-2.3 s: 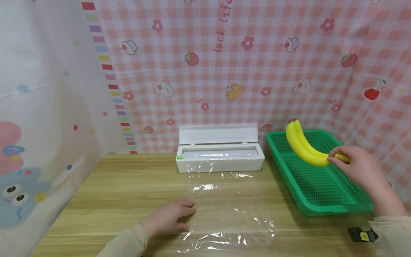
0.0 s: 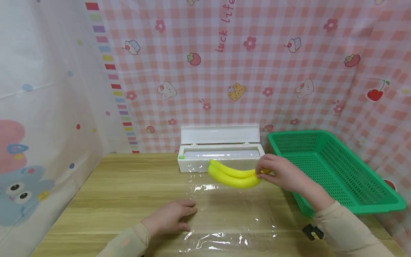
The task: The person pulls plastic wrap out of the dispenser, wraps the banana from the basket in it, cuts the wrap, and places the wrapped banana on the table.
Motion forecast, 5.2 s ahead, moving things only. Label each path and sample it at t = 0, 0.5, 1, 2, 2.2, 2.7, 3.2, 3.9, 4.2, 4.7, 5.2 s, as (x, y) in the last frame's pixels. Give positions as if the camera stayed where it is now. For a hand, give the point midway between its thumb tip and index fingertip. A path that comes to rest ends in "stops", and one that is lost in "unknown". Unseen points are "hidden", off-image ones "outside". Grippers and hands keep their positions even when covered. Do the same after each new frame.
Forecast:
yellow banana bunch: (232, 177) (226, 189) (225, 193) stops
right hand: (255, 174) (247, 181) (243, 185) (242, 186) (241, 186) (240, 185) (240, 181) (248, 186) (252, 191) (260, 200) (266, 222)

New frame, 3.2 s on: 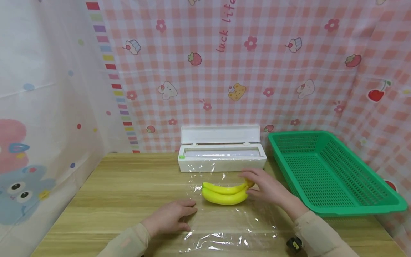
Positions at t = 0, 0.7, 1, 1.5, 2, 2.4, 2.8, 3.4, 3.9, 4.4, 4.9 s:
left hand: (193, 215) (192, 216) (191, 216) (186, 218) (182, 228) (182, 238) (183, 244) (181, 246) (182, 243) (180, 233) (180, 219)
right hand: (240, 181) (249, 186) (253, 192) (260, 200) (266, 223) (270, 238) (270, 240) (272, 241) (270, 238) (270, 231) (269, 215)

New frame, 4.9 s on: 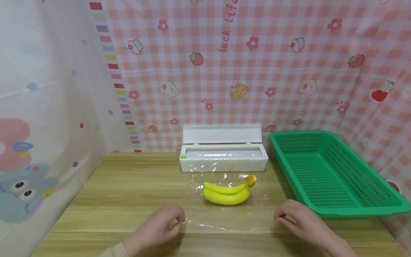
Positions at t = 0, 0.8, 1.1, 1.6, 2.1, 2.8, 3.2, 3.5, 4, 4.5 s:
clear plastic wrap sheet: (229, 205) (228, 200) (228, 198) (227, 195) (226, 193) (225, 191) stops
left hand: (181, 219) (180, 204) (180, 198) (179, 190) (178, 186) (178, 181) (179, 178) (180, 175) (181, 174) (184, 175)
right hand: (271, 215) (270, 199) (269, 193) (268, 186) (264, 179) (261, 172) (261, 170) stops

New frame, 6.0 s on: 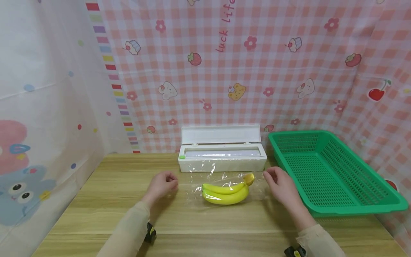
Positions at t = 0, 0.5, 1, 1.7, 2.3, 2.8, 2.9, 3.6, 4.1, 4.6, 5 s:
clear plastic wrap sheet: (225, 190) (225, 190) (225, 190) (225, 189) (226, 189) (227, 189) (227, 189) (227, 186) (227, 182) stops
left hand: (178, 180) (180, 175) (196, 182) (207, 195) (207, 193) (209, 192) (209, 192) (209, 185) (209, 179) (208, 175) (208, 173)
right hand: (262, 169) (254, 170) (247, 182) (246, 185) (246, 182) (245, 180) (245, 180) (245, 173) (244, 169) stops

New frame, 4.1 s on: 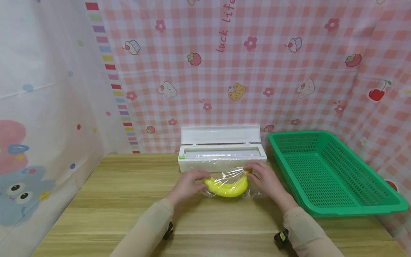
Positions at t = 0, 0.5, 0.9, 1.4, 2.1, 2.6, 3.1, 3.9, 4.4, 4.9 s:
yellow banana bunch: (227, 189) (226, 188) (226, 187) (225, 185) (225, 183) (225, 184) (224, 184) (221, 180) stops
clear plastic wrap sheet: (227, 183) (226, 181) (226, 180) (225, 179) (225, 177) (225, 177) (224, 178) (216, 175) stops
left hand: (208, 179) (208, 176) (207, 174) (206, 172) (206, 170) (206, 169) (203, 170) (200, 165) (196, 158) (190, 157)
right hand: (243, 170) (242, 168) (242, 167) (242, 166) (242, 166) (241, 165) (241, 166) (233, 165) (227, 166) (220, 169)

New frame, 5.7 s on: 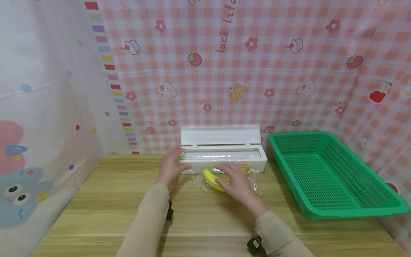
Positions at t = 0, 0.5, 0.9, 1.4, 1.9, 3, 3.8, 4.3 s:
right hand: (214, 171) (210, 167) (204, 162) (197, 158) (193, 159) (184, 158) stops

